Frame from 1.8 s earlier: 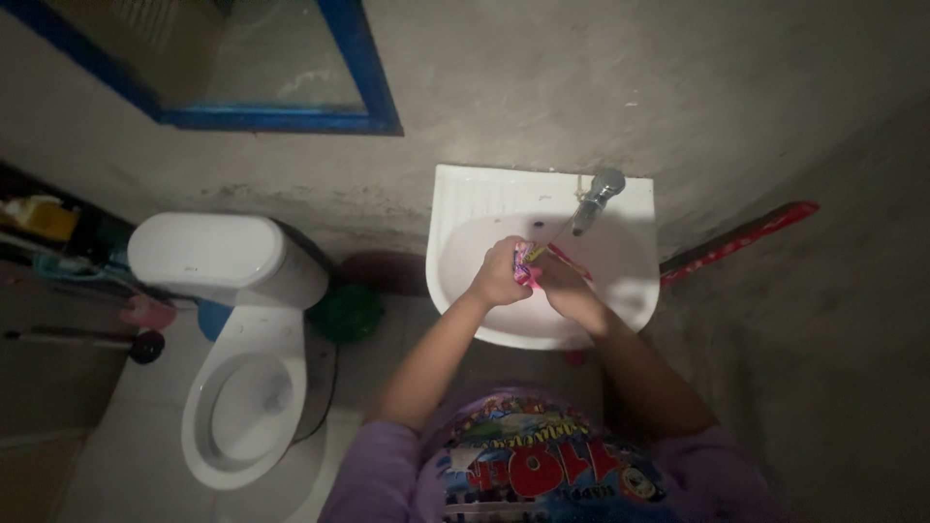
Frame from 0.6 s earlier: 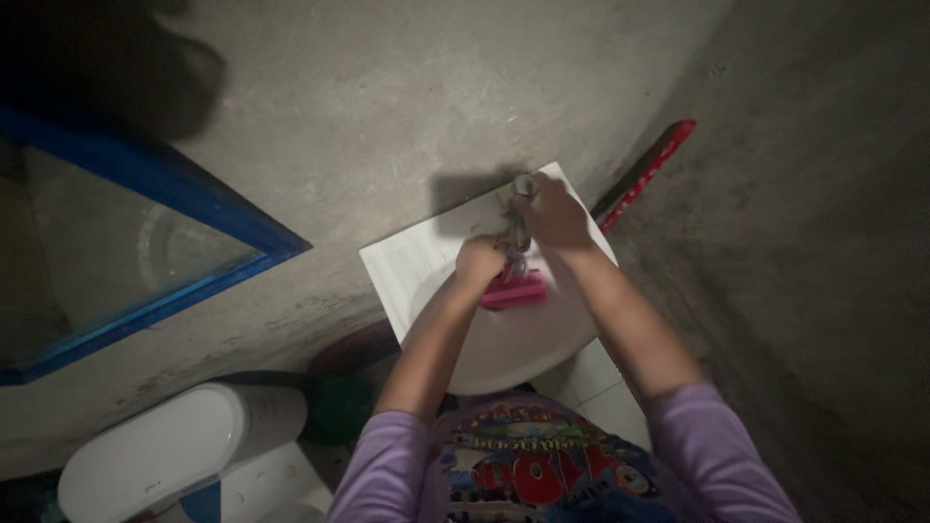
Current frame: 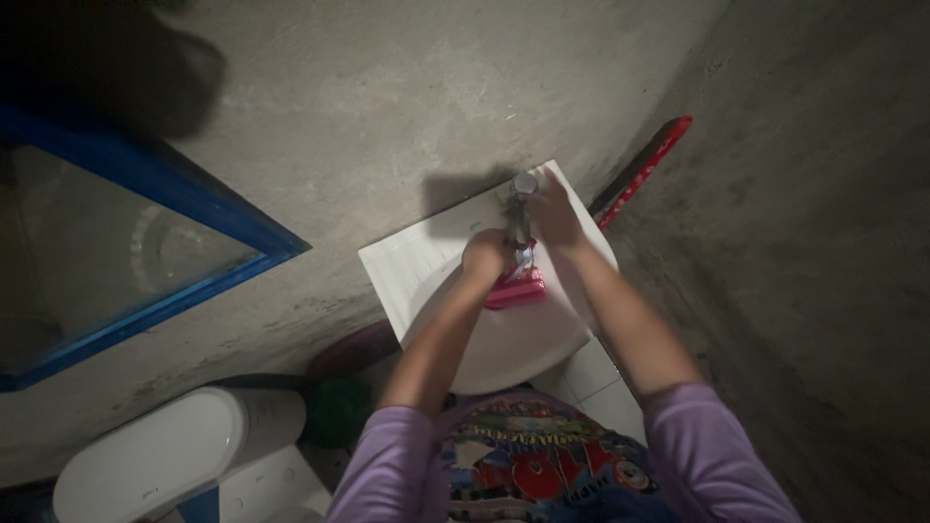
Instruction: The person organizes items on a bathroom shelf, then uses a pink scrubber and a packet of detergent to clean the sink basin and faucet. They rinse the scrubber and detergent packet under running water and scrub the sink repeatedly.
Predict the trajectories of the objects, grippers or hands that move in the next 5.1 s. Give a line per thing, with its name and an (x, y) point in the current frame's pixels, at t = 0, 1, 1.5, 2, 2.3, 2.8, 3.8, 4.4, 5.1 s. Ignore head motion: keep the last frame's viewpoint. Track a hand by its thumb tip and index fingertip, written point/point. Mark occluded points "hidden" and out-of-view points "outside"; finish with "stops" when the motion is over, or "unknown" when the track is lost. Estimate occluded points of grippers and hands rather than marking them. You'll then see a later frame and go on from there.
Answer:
pink and white detergent packet: (519, 259) (513, 271) (494, 276) (389, 251) (403, 257) (471, 255) (357, 314) (358, 295) (348, 297)
pink scrub brush: (516, 292) (516, 292) (516, 292) (516, 292) (516, 292) (516, 292) (398, 293) (440, 262) (400, 327)
round chrome faucet knob: (526, 183) (529, 205) stops
left hand: (511, 248)/(510, 246) (512, 253)/(509, 251) (504, 298)/(494, 249) (380, 283)/(364, 252) (393, 282)/(381, 252) (478, 263)/(457, 267) (346, 323)/(350, 309) (350, 304)/(356, 294) (352, 294)/(348, 288)
right hand: (535, 201)/(535, 182) (520, 265)/(508, 259) (506, 266)/(495, 261) (484, 264)/(477, 266) (486, 261)/(480, 267) (503, 256)/(504, 267) (404, 328)/(394, 303) (436, 272)/(442, 255) (421, 320)/(422, 302)

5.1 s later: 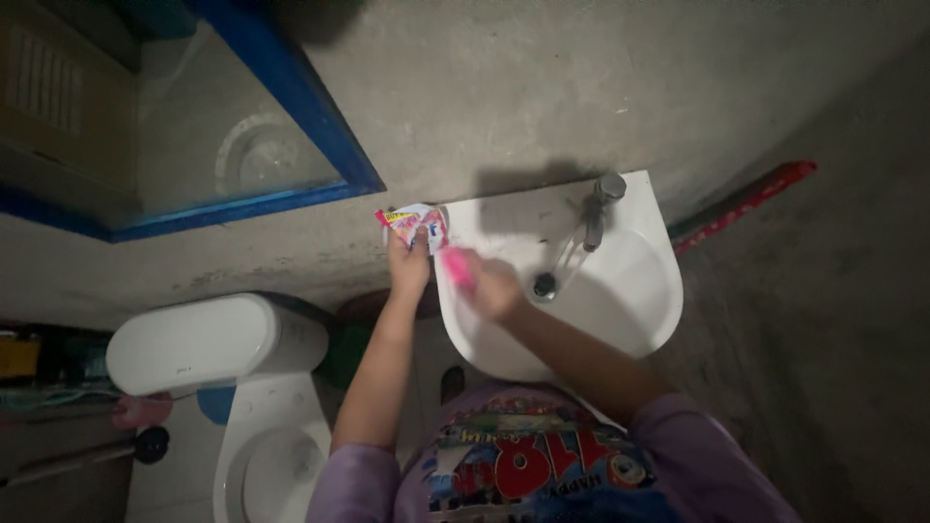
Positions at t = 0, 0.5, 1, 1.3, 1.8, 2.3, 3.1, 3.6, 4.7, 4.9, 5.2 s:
pink and white detergent packet: (416, 228) (385, 262) (372, 305) (415, 301) (421, 315) (482, 291) (520, 281) (591, 288) (672, 245) (649, 267) (660, 267)
pink scrub brush: (459, 269) (474, 226) (445, 339) (568, 351) (507, 346) (581, 312) (599, 296) hidden (728, 318) stops
left hand: (420, 226)/(417, 219) (395, 261)/(394, 253) (382, 300)/(378, 295) (424, 300)/(419, 296) (429, 315)/(426, 306) (482, 292)/(479, 285) (513, 268)/(511, 264) (582, 277)/(592, 260) (655, 264)/(656, 241) (619, 258)/(614, 246) (643, 262)/(621, 237)
right hand: (479, 268)/(483, 252) (459, 251)/(460, 228) (448, 352)/(442, 312) (551, 354)/(560, 344) (499, 341)/(500, 327) (626, 239)/(629, 219) (583, 303)/(590, 266) (601, 287)/(598, 263) (699, 223)/(688, 239) (669, 265)/(661, 267) (658, 302)/(648, 267)

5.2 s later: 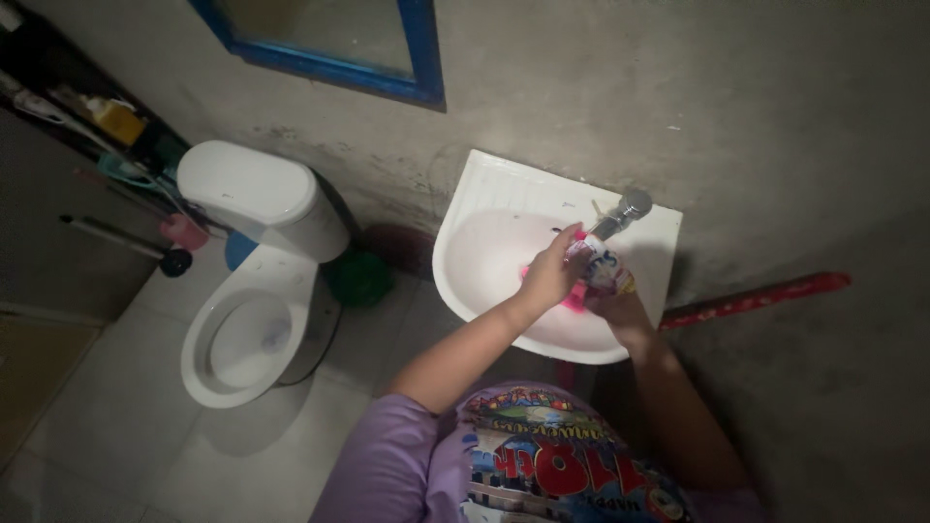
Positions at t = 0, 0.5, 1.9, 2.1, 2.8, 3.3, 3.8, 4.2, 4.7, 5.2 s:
pink and white detergent packet: (597, 267) (581, 270) (511, 216) (507, 219) (448, 222) (436, 231) (420, 239) (423, 242) (415, 244) (425, 247)
pink scrub brush: (564, 293) (564, 293) (564, 293) (564, 293) (564, 293) (564, 293) (564, 293) (564, 293) (477, 294) (548, 255)
left hand: (582, 256)/(573, 225) (585, 236)/(588, 239) (475, 198)/(489, 204) (470, 203)/(484, 209) (412, 210)/(427, 212) (401, 221)/(417, 224) (385, 229)/(401, 228) (384, 233)/(401, 235) (376, 231)/(393, 235) (392, 226)/(405, 231)
right hand: (583, 300)/(590, 266) (561, 296)/(571, 273) (636, 227)/(638, 215) (610, 243)/(612, 219) (595, 252)/(615, 212) (573, 291)/(589, 245) (521, 351)/(523, 332) (503, 314)/(495, 297) (489, 287)/(494, 271) (569, 268)/(576, 266)

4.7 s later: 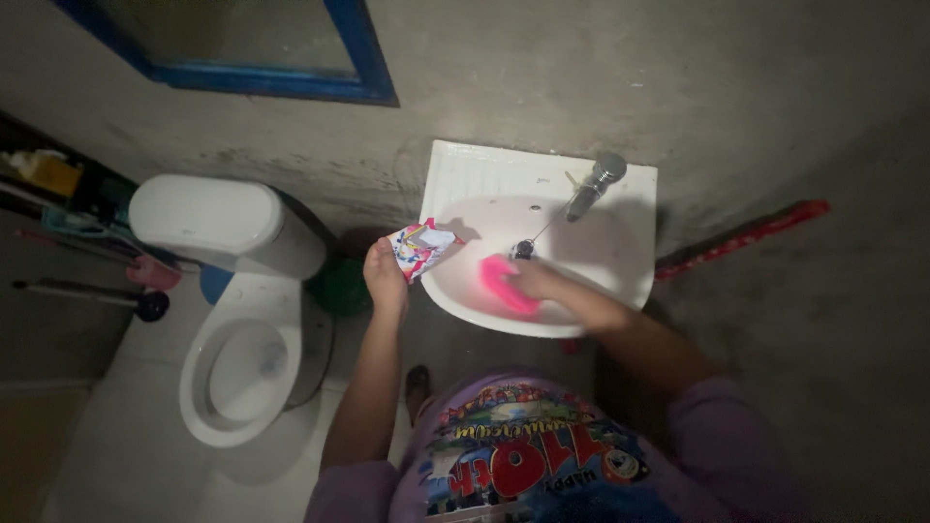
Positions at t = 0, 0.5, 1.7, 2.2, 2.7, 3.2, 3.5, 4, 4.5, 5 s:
pink and white detergent packet: (423, 247) (431, 248) (422, 157) (430, 164) stops
pink scrub brush: (509, 286) (588, 237) (601, 199) (474, 275) (451, 263) (546, 239) (494, 282) (605, 222) (621, 190) (624, 198)
left hand: (381, 241)/(399, 242) (396, 233)/(409, 235) (420, 175)/(394, 151) (435, 247)/(412, 213) (426, 260)/(407, 229) (427, 259)/(411, 228) (428, 258)/(413, 232) (430, 255)/(413, 225) (462, 258)/(461, 220) (462, 228)/(467, 189)
right hand: (502, 276)/(503, 260) (580, 243)/(586, 240) (592, 204)/(602, 199) (474, 278)/(469, 258) (450, 270)/(459, 268) (543, 241)/(549, 235) (486, 289)/(499, 289) (612, 240)/(613, 231) (614, 193)/(639, 199) (618, 200)/(641, 212)

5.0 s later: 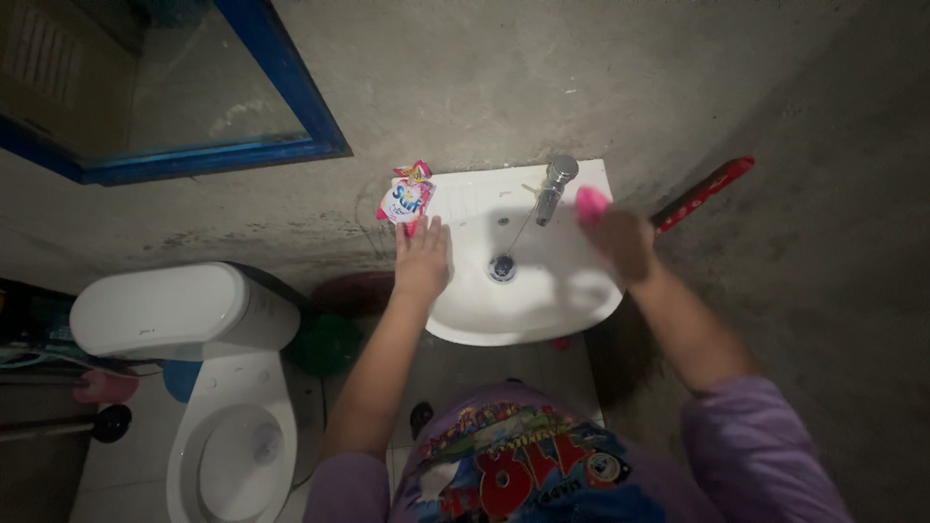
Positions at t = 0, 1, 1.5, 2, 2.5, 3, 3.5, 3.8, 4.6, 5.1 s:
pink and white detergent packet: (407, 198) (392, 205) (336, 220) (337, 220) (367, 221) (306, 317) (245, 398) (259, 368) (511, 254) (556, 235)
pink scrub brush: (591, 208) (446, 219) (452, 202) (420, 227) (473, 212) (388, 275) (363, 294) (462, 249) (550, 271) (550, 271)
round chrome faucet knob: (562, 167) (562, 167) (562, 167) (562, 167) (562, 167) (562, 167) (562, 167) (562, 167) (594, 148) (604, 144)
left hand: (442, 261)/(441, 222) (405, 234)/(394, 212) (361, 247)/(342, 229) (361, 246)/(343, 228) (387, 251)/(372, 231) (317, 331)/(305, 323) (240, 409)/(244, 400) (255, 377)/(260, 371) (492, 260)/(488, 248) (529, 231)/(536, 228)
right hand: (587, 210)/(610, 219) (439, 222)/(440, 183) (423, 217)/(421, 185) (416, 229)/(411, 192) (457, 216)/(467, 190) (350, 312)/(342, 260) (291, 324)/(291, 295) (403, 270)/(413, 252) (572, 158)/(581, 146) (598, 156)/(601, 129)

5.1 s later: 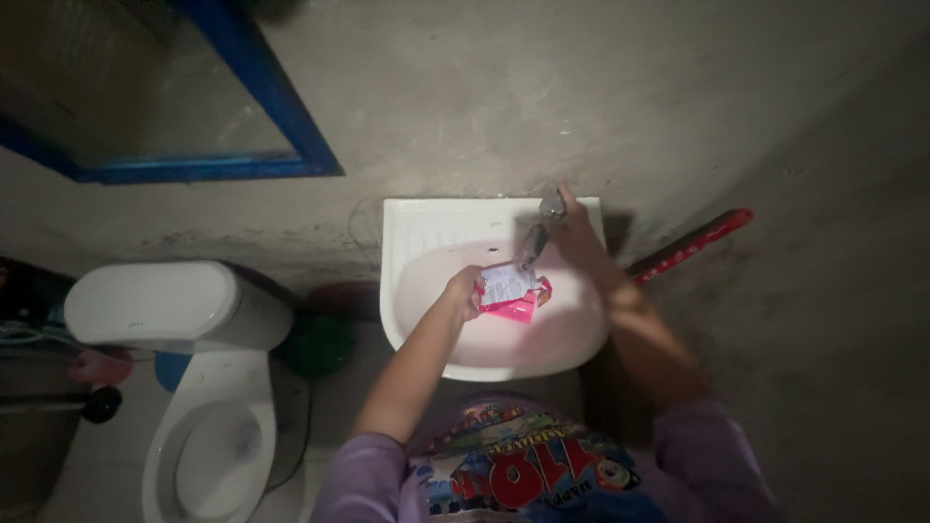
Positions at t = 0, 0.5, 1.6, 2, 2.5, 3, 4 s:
left hand: (483, 276)/(491, 274) (486, 268)/(493, 269) (511, 273)/(508, 267) (514, 267)/(515, 262) (515, 267)/(513, 267) (517, 269)/(517, 270) (501, 322)/(507, 290)
right hand: (545, 217)/(551, 191) (546, 213)/(547, 191) (531, 268)/(530, 257) (531, 268)/(525, 262) (532, 272)/(533, 268) (526, 274)/(518, 267) (543, 255)/(537, 259)

